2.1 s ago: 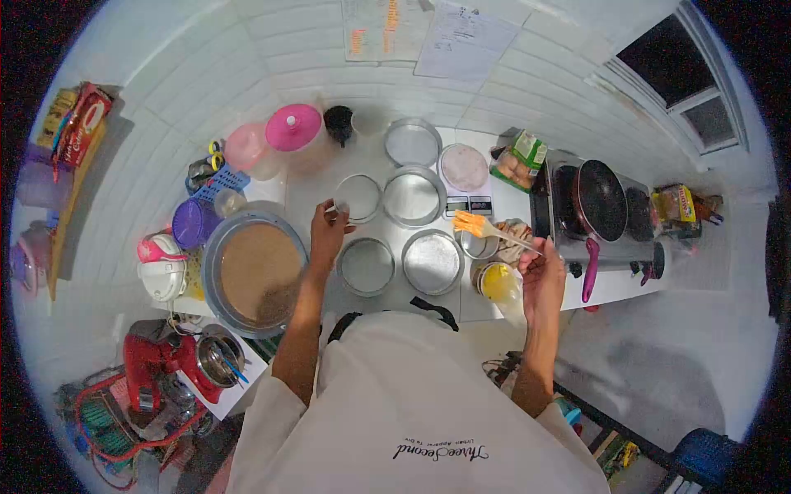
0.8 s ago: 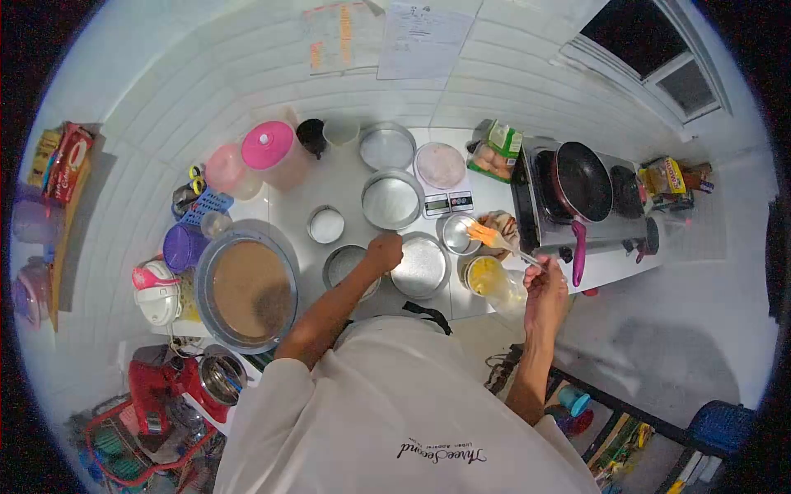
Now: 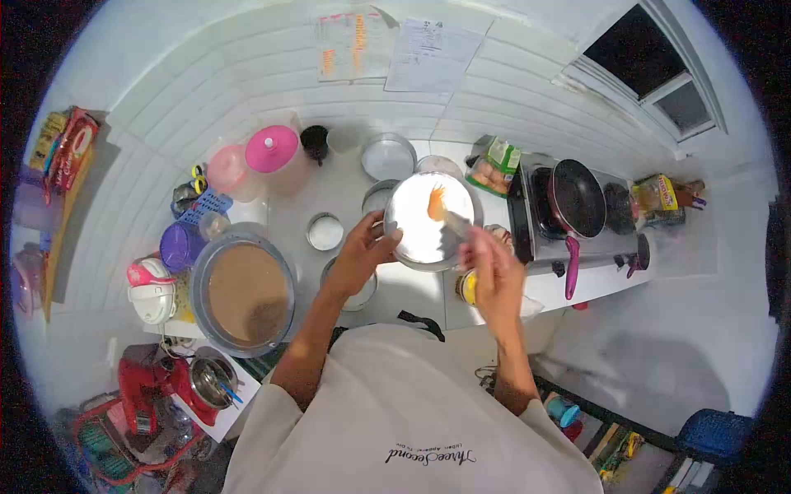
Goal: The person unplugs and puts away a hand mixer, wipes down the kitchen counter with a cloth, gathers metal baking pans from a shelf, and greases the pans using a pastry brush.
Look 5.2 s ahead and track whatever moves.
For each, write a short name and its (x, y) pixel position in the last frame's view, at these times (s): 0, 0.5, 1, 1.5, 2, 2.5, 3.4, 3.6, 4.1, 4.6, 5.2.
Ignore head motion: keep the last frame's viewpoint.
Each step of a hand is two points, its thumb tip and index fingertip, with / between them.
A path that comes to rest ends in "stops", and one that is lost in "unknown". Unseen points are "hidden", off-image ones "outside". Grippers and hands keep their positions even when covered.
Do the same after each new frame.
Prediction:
orange pastry brush with clear handle: (452, 220) (467, 217) (441, 248) (411, 222) (441, 193) (463, 204) (417, 238) (453, 241) (413, 235) (432, 270) (493, 290)
large round metal pan: (430, 220) (428, 211) (433, 209) (435, 212) (436, 214) (427, 215) (437, 221) (428, 217) (430, 237) (433, 233) (411, 268)
left hand: (398, 231)/(394, 217) (393, 229)/(388, 206) (392, 227)/(385, 199) (393, 230)/(386, 202) (396, 229)/(392, 204) (386, 230)/(383, 207) (397, 237)/(387, 207) (389, 231)/(377, 202) (385, 230)/(384, 203) (394, 236)/(390, 210) (397, 263)/(388, 249)
right hand: (477, 249)/(468, 236) (485, 244)/(481, 223) (467, 260)/(460, 242) (445, 250)/(439, 235) (453, 238)/(453, 210) (460, 248)/(458, 226) (462, 230)/(443, 239) (462, 242)/(466, 230) (442, 291)/(424, 263) (458, 284)/(450, 269) (509, 287)/(505, 282)

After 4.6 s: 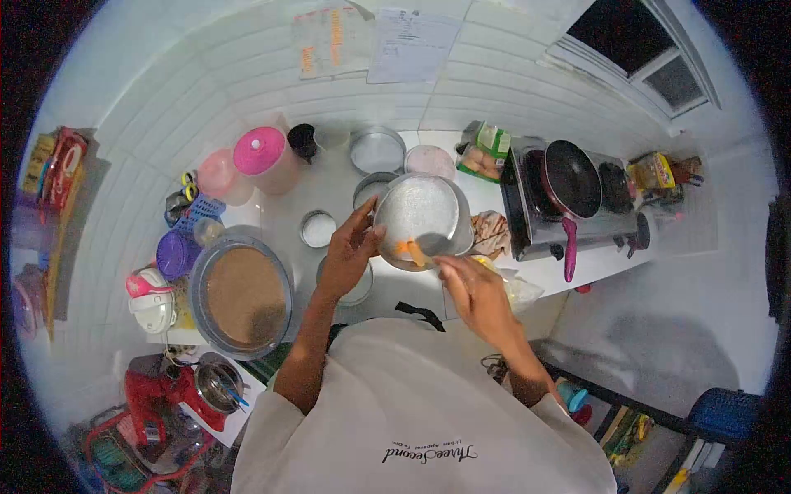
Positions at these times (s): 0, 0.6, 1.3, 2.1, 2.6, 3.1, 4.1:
orange pastry brush with clear handle: (421, 258) (490, 277) (486, 273) (508, 259) (512, 261) (505, 247) (450, 174)
large round metal pan: (421, 221) (405, 259) (412, 259) stops
large round metal pan: (377, 151) (377, 151) (377, 151) (377, 151) (375, 156) (379, 142) (438, 177)
left hand: (382, 227)/(377, 201) (391, 255)/(381, 242) (387, 260)/(384, 246) (383, 231)/(378, 235) (359, 169)/(347, 174) (377, 146)/(371, 152) (405, 217)/(399, 188)
right hand: (449, 271)/(441, 257) (505, 272)/(501, 268) (506, 259)/(500, 264) (555, 258)/(531, 262) (560, 269)/(539, 268) (555, 255)/(532, 254) (474, 215)/(467, 198)

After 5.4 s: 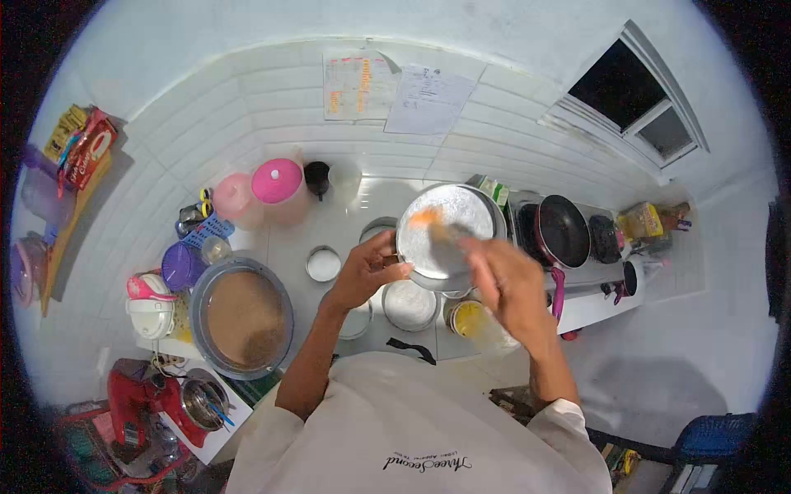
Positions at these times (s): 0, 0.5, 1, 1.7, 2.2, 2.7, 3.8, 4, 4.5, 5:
orange pastry brush with clear handle: (445, 232) (462, 220) (462, 216) (441, 286) (455, 238) (417, 271) (457, 257) (465, 221) (426, 240) (436, 239)
large round metal pan: (450, 236) (446, 240) (441, 240) (453, 253) (437, 244) (438, 247) (433, 237) (434, 241) (435, 246) (399, 214)
left hand: (407, 268)/(411, 234) (404, 268)/(406, 232) (398, 268)/(397, 233) (408, 280)/(411, 244) (392, 263)/(390, 231) (393, 264)/(393, 233) (397, 266)/(387, 229) (402, 271)/(394, 236) (397, 263)/(392, 235) (373, 227)/(368, 226)
right hand: (472, 264)/(464, 244) (477, 279)/(467, 243) (472, 263)/(470, 238) (454, 280)/(446, 272) (467, 275)/(462, 249) (441, 292)/(435, 274) (466, 258)/(468, 251) (464, 253)/(465, 232) (460, 249)/(448, 241) (476, 245)/(460, 242)

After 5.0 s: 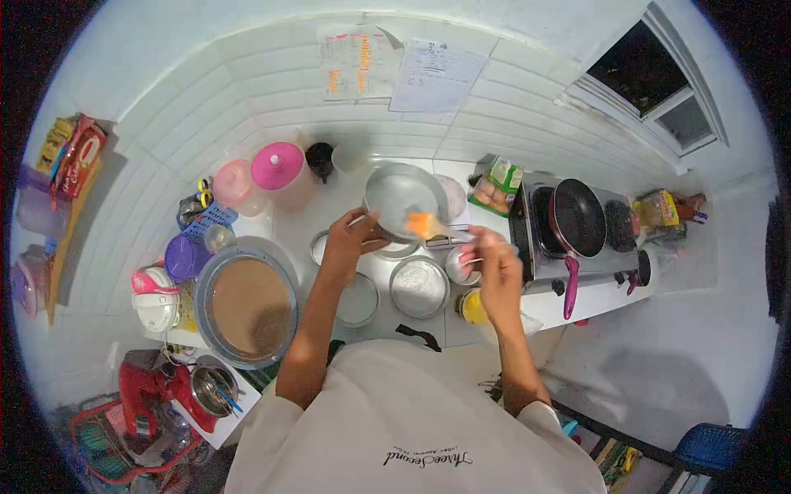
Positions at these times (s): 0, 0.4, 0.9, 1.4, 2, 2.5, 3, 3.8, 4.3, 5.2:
orange pastry brush with clear handle: (442, 231) (517, 241) (543, 302) (498, 304) (488, 301) (498, 311) (522, 312) (480, 254) (460, 236) (438, 244)
large round metal pan: (404, 201) (397, 175) stops
small deep shiny metal pan: (461, 266) (461, 266) (461, 266) (461, 266) (461, 266) (464, 264) (463, 264) (445, 239) (455, 237) (449, 228)
left hand: (376, 216)/(372, 213) (393, 184)/(388, 181) (382, 189)/(373, 177) (375, 190)/(363, 193) (397, 198)/(394, 193) (461, 254)/(449, 241) (450, 256)/(447, 249) (425, 240)/(413, 217) (434, 247)/(425, 214) (424, 236)/(423, 211)
right hand: (486, 239)/(469, 233) (557, 262)/(543, 252) (570, 316)/(560, 310) (510, 311)/(508, 303) (501, 305)/(498, 302) (518, 311)/(508, 309) (555, 325)/(543, 321) (519, 272)/(510, 264) (470, 273)/(471, 250) (464, 297)/(445, 268)

